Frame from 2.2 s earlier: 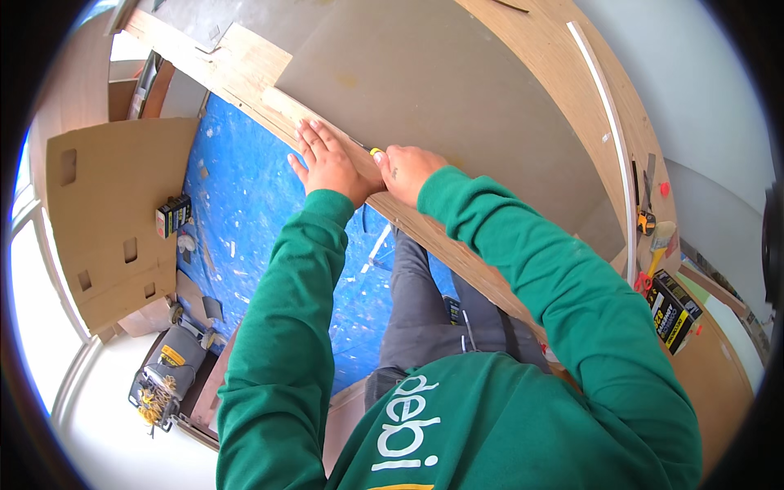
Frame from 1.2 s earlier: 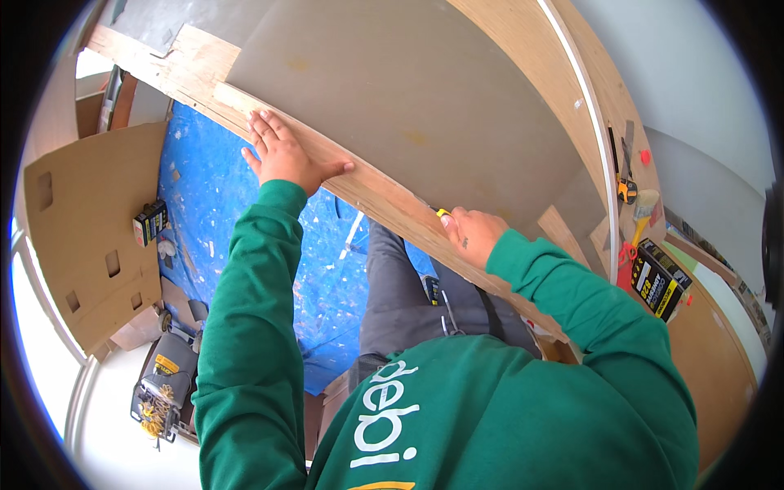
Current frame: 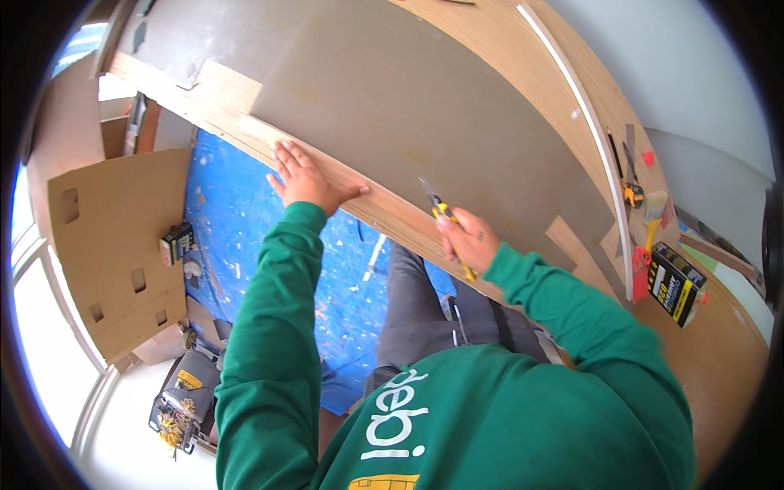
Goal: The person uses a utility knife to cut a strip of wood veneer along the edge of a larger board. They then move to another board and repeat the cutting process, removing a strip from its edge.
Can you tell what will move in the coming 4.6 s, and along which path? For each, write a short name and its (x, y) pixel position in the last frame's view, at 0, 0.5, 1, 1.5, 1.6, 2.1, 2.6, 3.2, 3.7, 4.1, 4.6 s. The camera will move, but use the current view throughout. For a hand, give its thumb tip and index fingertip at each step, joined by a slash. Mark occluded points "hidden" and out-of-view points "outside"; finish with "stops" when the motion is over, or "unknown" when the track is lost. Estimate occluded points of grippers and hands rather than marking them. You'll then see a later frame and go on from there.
yellow and black utility knife: (445, 213) (393, 189) (395, 189) (393, 183) (381, 164) (279, 119) (271, 119) (298, 130) (390, 183) (331, 128) (269, 120)
long light-brown wooden straightedge strip: (402, 209) (357, 191) (350, 186) (341, 182) (335, 181) (316, 189) stops
left hand: (362, 190)/(283, 143) (347, 184)/(273, 142) (327, 172)/(252, 129) stops
right hand: (441, 217)/(446, 236) (386, 200)/(401, 209) (388, 199)/(404, 209) (388, 194)/(401, 205) (378, 178)/(391, 188) (282, 123)/(297, 129) (274, 122)/(289, 127) (303, 138)/(319, 141) (397, 191)/(412, 193) (333, 134)/(349, 141) (268, 121)/(289, 126)

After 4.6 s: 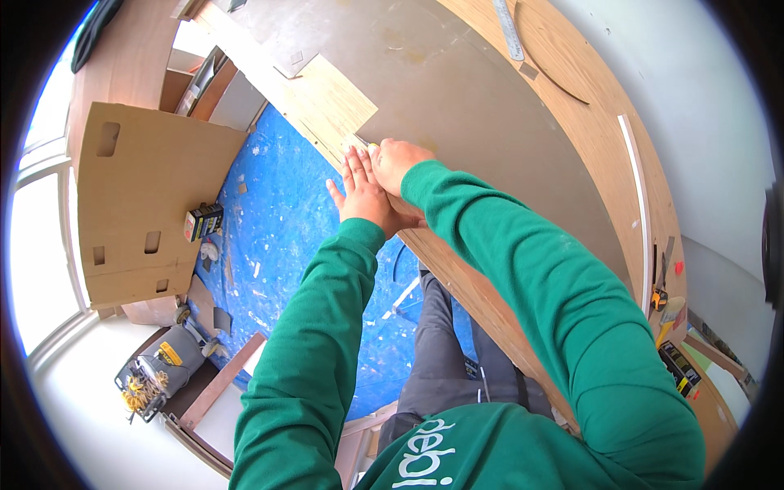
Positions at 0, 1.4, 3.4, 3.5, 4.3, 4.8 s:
yellow and black utility knife: (371, 148) (456, 234) (414, 193) (442, 223) (519, 312) (523, 322)
long light-brown wooden straightedge strip: (446, 251) (446, 251) (446, 251) (446, 251) (446, 251) (459, 266)
right hand: (373, 150)/(386, 161) (457, 237)/(470, 246) (414, 197)/(427, 213) (443, 227)/(455, 236) (522, 318)/(531, 321) (514, 338)/(531, 322)

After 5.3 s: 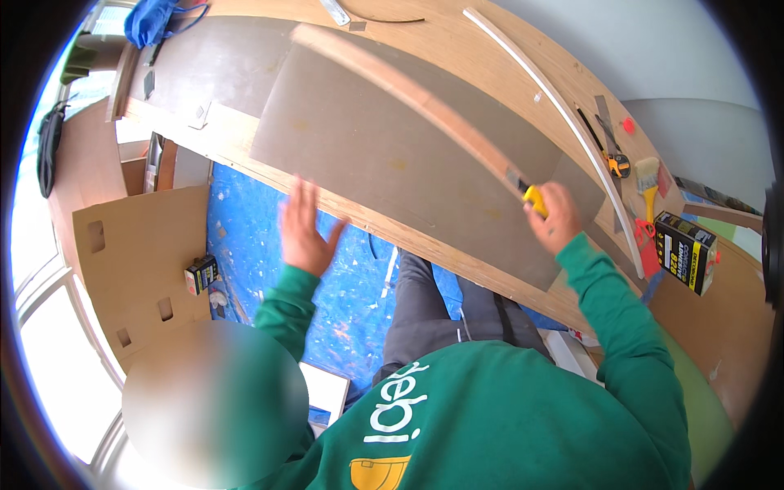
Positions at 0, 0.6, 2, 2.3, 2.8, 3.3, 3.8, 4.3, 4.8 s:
yellow and black utility knife: (534, 200) (554, 187) (580, 235) (620, 270) (582, 350) (527, 381) (571, 365) (579, 371) (629, 367)
long light-brown wooden straightedge strip: (424, 100) (475, 76) (507, 89) (507, 89) (507, 89) (507, 89) (507, 89) hidden hidden
notched brown wood veneer sheet: (404, 157) (404, 157) (431, 163) (440, 166) (452, 211) (624, 145) hidden (715, 373) (725, 345)
left hand: (344, 224)/(313, 185) (420, 307)/(411, 299) (440, 235)/(453, 249) (404, 217)/(423, 212) (342, 279)/(341, 245) unknown
right hand: (529, 208)/(536, 192) (546, 196)/(560, 182) (576, 258)/(572, 247) (609, 297)/(606, 279) (570, 354)/(579, 347) (521, 386)/(525, 381) (561, 374)/(561, 374) (575, 373)/(571, 373) (622, 371)/(621, 371)

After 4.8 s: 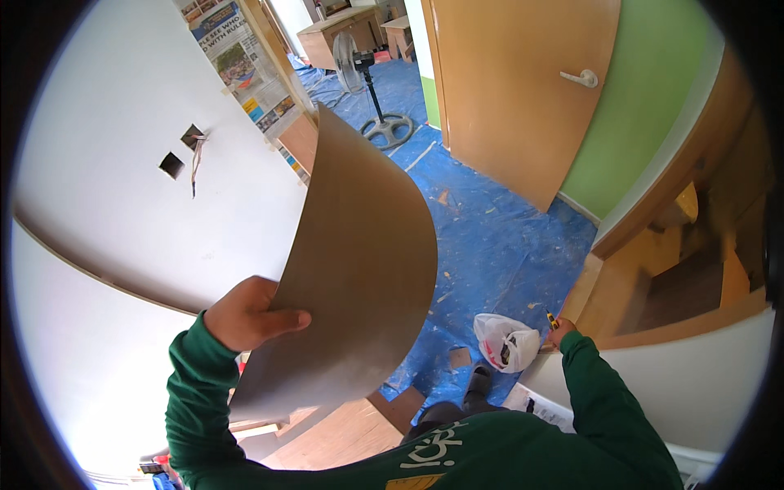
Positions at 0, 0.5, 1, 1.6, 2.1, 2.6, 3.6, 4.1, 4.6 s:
yellow and black utility knife: (552, 321) (573, 268) (509, 62) (471, 54) (447, 44) (416, 45) (318, 25) (316, 19) (331, 11)
notched brown wood veneer sheet: (361, 269) (422, 118) (463, 58) (423, 64) (404, 53) (369, 43) (322, 32) (316, 29) (325, 34)
left hand: (311, 317)/(314, 314) (400, 175)/(402, 171) (431, 135)/(435, 122) (418, 136)/(412, 146) (352, 45)/(351, 48) (333, 39)/(337, 41) (307, 30)/(309, 32) (304, 24)/(305, 25) (328, 42)/(319, 40)
right hand: (550, 340)/(555, 335) (564, 263)/(564, 268) (500, 59)/(499, 61) (462, 53)/(466, 53) (440, 43)/(443, 44) (411, 46)/(413, 45) (314, 29)/(316, 28) (312, 24)/(313, 24) (325, 16)/(328, 16)

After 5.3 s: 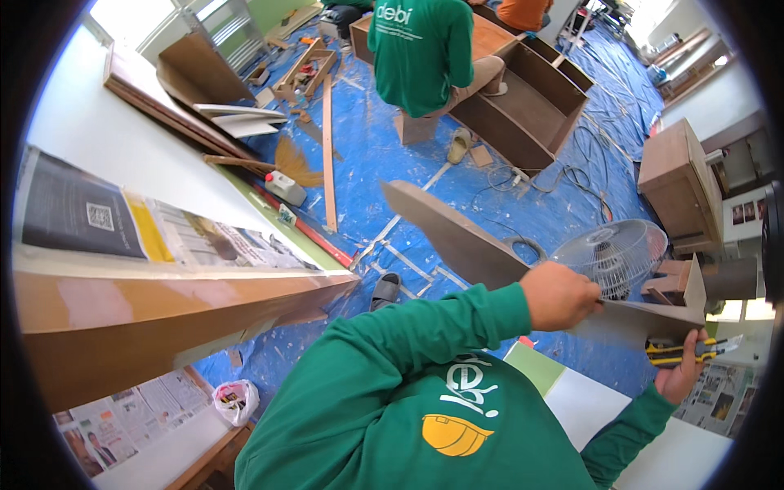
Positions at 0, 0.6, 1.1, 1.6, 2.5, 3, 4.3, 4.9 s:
yellow and black utility knife: (688, 352) (690, 344) (579, 336) (559, 327) (720, 405) (715, 395) (681, 410) (660, 349)
notched brown wood veneer sheet: (508, 272) (580, 321) (513, 324) (513, 317) (578, 358) (563, 362) (538, 358) (480, 309)
left hand: (591, 308)/(578, 300) (573, 316)/(564, 307) (473, 313)/(472, 289) (463, 308)/(462, 296) (401, 318)/(399, 313) (366, 323)/(364, 316) (342, 260)/(342, 264) (308, 233)/(302, 232)
right hand: (695, 336)/(697, 324) (674, 336)/(687, 310) (562, 331)/(568, 324) (545, 325)/(555, 322) (721, 393)/(722, 389) (718, 388)/(718, 384) (672, 404)/(673, 399) (644, 340)/(648, 338)

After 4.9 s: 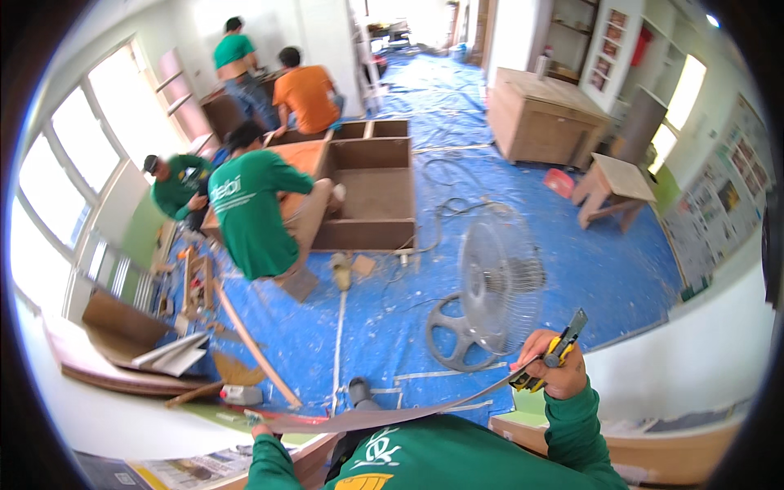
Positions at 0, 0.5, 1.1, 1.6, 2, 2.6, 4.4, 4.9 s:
yellow and black utility knife: (552, 355) (377, 255) (418, 51) (510, 57) (578, 90) (613, 114) (588, 73) (571, 73)
notched brown wood veneer sheet: (404, 414) (320, 353) (343, 156) (416, 144) (465, 132) (529, 130) (545, 72) (540, 65)
left hand: (270, 428)/(266, 429) (231, 409)/(235, 407) (279, 298)/(278, 304) (330, 236)/(320, 240) (366, 181)/(360, 185) (435, 146)/(435, 149) (487, 55)/(485, 57) (499, 41)/(496, 45)
right hand: (521, 368)/(528, 360) (362, 259)/(371, 256) (407, 50)/(409, 51) (501, 51)/(506, 50) (572, 77)/(580, 79) (610, 109)/(613, 113) (583, 76)/(584, 73) (569, 76)/(566, 71)

